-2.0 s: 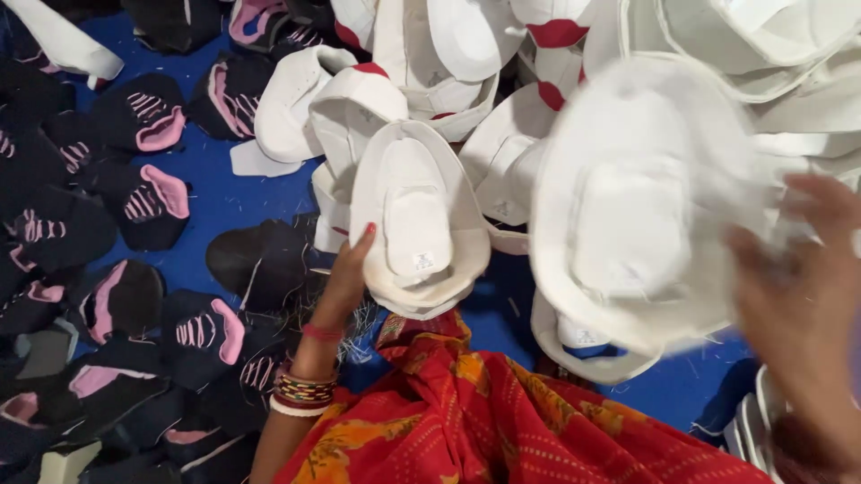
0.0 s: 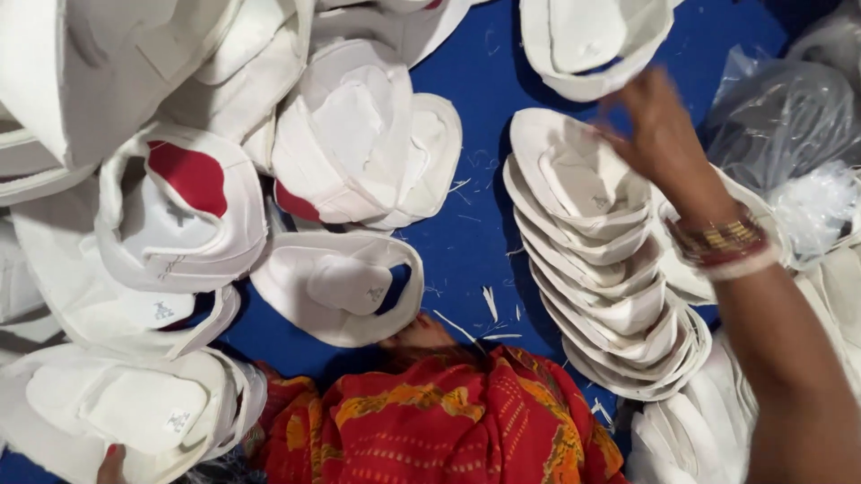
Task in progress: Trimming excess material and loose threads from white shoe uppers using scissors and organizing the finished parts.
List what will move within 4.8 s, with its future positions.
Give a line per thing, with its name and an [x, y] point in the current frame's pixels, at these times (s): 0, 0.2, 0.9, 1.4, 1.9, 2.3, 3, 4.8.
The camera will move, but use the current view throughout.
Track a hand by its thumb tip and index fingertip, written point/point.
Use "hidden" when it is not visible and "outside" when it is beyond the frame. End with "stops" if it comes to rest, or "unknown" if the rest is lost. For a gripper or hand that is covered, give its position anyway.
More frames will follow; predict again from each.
small stack of white shoe uppers: [128, 410] [123, 427] [127, 423] [141, 414] [146, 418] [163, 414] [170, 408] [145, 411]
tall stack of white shoe uppers: [605, 262] [594, 254] [561, 326] [556, 320] stops
white shoe upper: [592, 34] [592, 34] [592, 34] [592, 34] [503, 144] [503, 196] [503, 196] hidden
white shoe upper with red heel: hidden hidden hidden hidden outside outside [483, 115] hidden
left hand: [101, 469]/[110, 455] [106, 463]/[115, 452] [113, 463]/[124, 450] [121, 460]/[119, 445] [124, 463]/[127, 449] [133, 462]/[139, 446] [134, 462]/[141, 443] [102, 483]/[128, 456]
right hand: [590, 138]/[611, 109] [581, 242]/[582, 213] [566, 375]/[548, 346] [530, 201]/[525, 193] [540, 191]/[518, 183] [581, 41]/outside [522, 169]/[512, 154] [271, 385]/[242, 348]

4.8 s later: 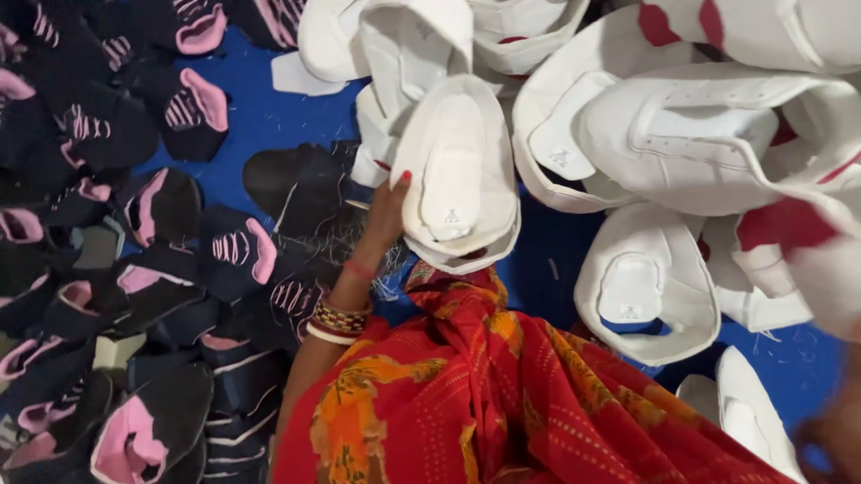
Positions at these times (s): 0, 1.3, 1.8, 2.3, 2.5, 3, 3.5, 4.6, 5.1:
small stack of white shoe uppers: [455, 175] [331, 209] [384, 233] [404, 247] [410, 246] [413, 251] [403, 251] [407, 241] [404, 243]
white shoe upper with labelled tongue: [646, 282] [646, 282] [646, 282] [637, 289] [625, 307] [645, 141] [517, 160] [525, 293] [525, 293]
white shoe upper with red heel: [713, 141] [713, 141] [713, 141] [713, 141] [713, 141] [713, 141] [713, 141] [706, 126] [569, 78]
white shoe upper: hidden [511, 252] [388, 221] [408, 234] [412, 235] [416, 241] [405, 240] [408, 228] [406, 230]
left hand: [402, 177]/[408, 179] [289, 228]/[288, 195] [336, 239]/[353, 217] [359, 249]/[376, 230] [366, 249]/[381, 228] [373, 250]/[392, 227] [365, 255]/[385, 226] [372, 237]/[380, 221] [372, 242]/[380, 223]
right hand: [747, 318]/[781, 282] [524, 350]/[508, 319] outside [637, 373]/[618, 347] [650, 408]/[627, 370] [566, 262]/[582, 218] [518, 277]/[487, 244] [684, 198]/[640, 143] [637, 137]/[675, 88]

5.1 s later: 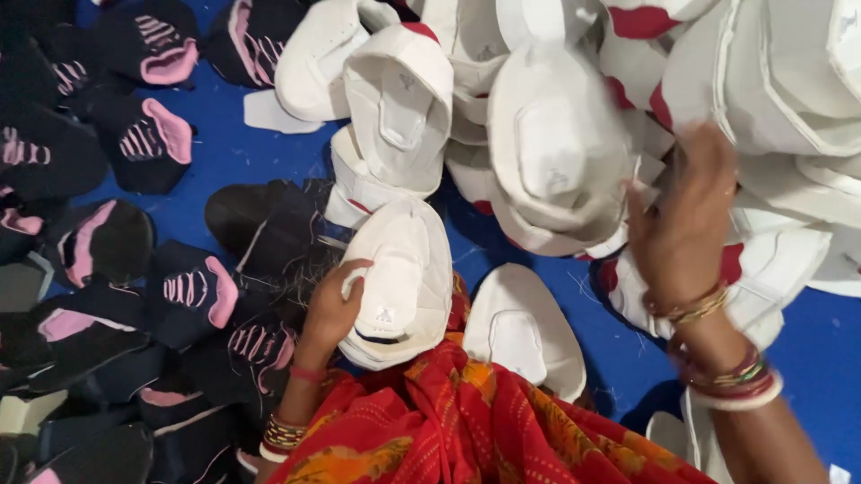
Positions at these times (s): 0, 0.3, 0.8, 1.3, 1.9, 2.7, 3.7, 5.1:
small stack of white shoe uppers: [394, 282] [392, 285] [405, 280] [421, 311] [421, 311] [421, 311] [437, 277] [417, 262]
white shoe upper with red heel: [558, 132] [553, 135] [599, 117] [341, 234] [313, 302] [316, 281] stops
white shoe upper with red heel: [400, 105] [400, 105] [400, 105] [400, 105] [411, 107] [546, 213] [556, 157] hidden
white shoe upper: [396, 269] [394, 273] [407, 272] [419, 281] [436, 294] hidden [439, 268] hidden
white shoe upper: hidden hidden hidden hidden hidden hidden [773, 329] [576, 318]
left hand: [359, 280]/[367, 261] [357, 281]/[365, 261] [373, 269]/[383, 252] [288, 266]/[297, 258] [286, 297]/[225, 274] [459, 271]/[460, 226] [405, 263]/[408, 236] [360, 278]/[386, 250]
right hand: [626, 190]/[658, 148] [540, 230]/[543, 205] [555, 210]/[563, 200] [395, 259]/[390, 224] [394, 116]/[406, 43] [532, 332]/[500, 276] [638, 399]/[638, 364] outside

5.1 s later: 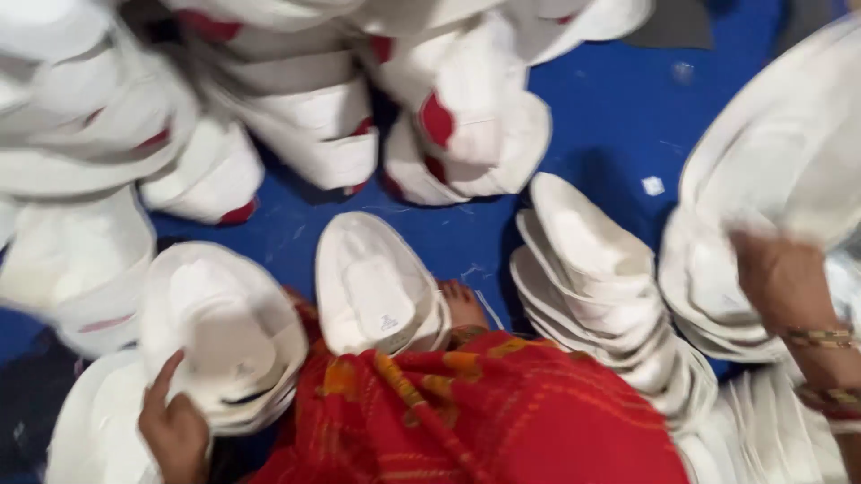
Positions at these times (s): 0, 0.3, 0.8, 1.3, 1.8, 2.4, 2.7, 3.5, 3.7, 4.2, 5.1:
black-handled scissors: hidden hidden hidden hidden [380, 234] [640, 117] [633, 117] [604, 119] [593, 120] stops
small stack of white shoe uppers: [222, 336] [202, 358] [166, 410] [151, 407] [238, 339] [258, 329] [259, 336] [247, 321] stops
white shoe upper: hidden hidden hidden hidden hidden hidden hidden outside [336, 25] [371, 292] [371, 292]
left hand: [179, 401]/[181, 354] [170, 437]/[159, 386] outside/[120, 444] outside/[96, 454] [188, 406]/[180, 357] [224, 376]/[212, 338] [223, 375]/[210, 339] [212, 369]/[203, 330] [210, 373]/[200, 334] stops
right hand: [743, 258]/[746, 259] [610, 231]/[599, 218] [351, 362]/[330, 353] [262, 338]/[246, 330] [424, 259]/[389, 228] [631, 142]/[650, 133] [536, 74]/[528, 55] [361, 36]/outside [338, 190]/[326, 155] [403, 330]/[391, 328] [242, 61]/[229, 32]

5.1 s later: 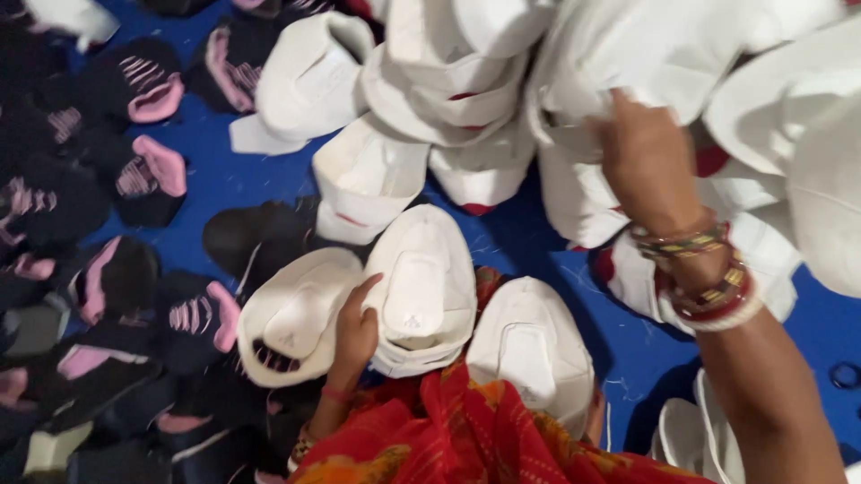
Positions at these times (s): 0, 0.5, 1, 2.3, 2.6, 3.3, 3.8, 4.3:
small stack of white shoe uppers: [420, 290] [421, 294] [422, 287] [411, 282] [414, 287] [419, 280] [414, 277] [381, 300]
white shoe upper: [646, 54] [567, 147] [781, 243] [799, 424] [799, 424] [799, 424] hidden hidden
white shoe upper: hidden hidden hidden outside outside [829, 111] [538, 118] [287, 313]
left hand: [367, 313]/[377, 277] [378, 305]/[380, 274] [384, 295]/[383, 271] [366, 297]/[378, 274] [369, 296]/[380, 272] [370, 294]/[378, 273] [366, 276]/[366, 252] [245, 333]/[236, 323]
right hand: [599, 126]/[607, 102] [488, 236]/[499, 212] [651, 328]/[638, 298] unknown

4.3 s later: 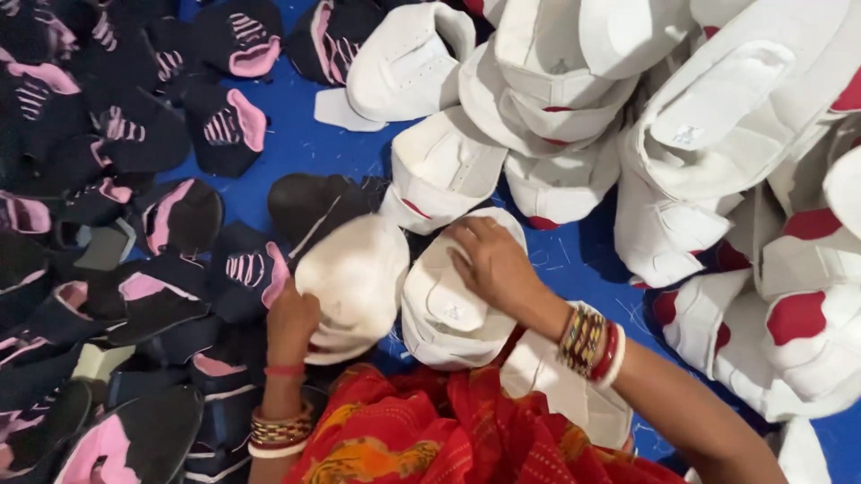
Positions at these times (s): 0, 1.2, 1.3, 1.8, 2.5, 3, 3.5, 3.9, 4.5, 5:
small stack of white shoe uppers: [460, 293] [460, 293] [460, 293] [460, 293] [460, 293] [460, 293] [476, 281] [470, 284] [470, 288] [466, 290]
white shoe upper with eyelets: [408, 62] [408, 62] [408, 62] [410, 54] [583, 184] [473, 273] [482, 268] [480, 273] stops
folded white shoe upper with red heel: [444, 168] [297, 179] [313, 208] [290, 193] stops
white shoe upper with red heel: [814, 329] [814, 329] [814, 329] [814, 329] [814, 329] [814, 329] [814, 329] [814, 329] [814, 329] outside
white shoe upper: hidden hidden hidden hidden [797, 90] [719, 174] [738, 232] outside outside outside
left hand: [308, 291]/[300, 280] [241, 171]/[253, 198] [253, 177]/[261, 216] [293, 166]/[264, 145] [486, 217]/[496, 199] [458, 222]/[481, 184] [441, 259]/[446, 251] [426, 286]/[449, 262] [434, 287]/[452, 270] [430, 285]/[444, 268]
right hand: [449, 255]/[446, 232] [468, 165]/[452, 144] [457, 128]/[450, 113] [472, 80]/[467, 70] [687, 230]/[654, 218] [610, 288]/[625, 248] [600, 293]/[607, 251] [789, 405]/[783, 367] outside [815, 413]/[838, 399]

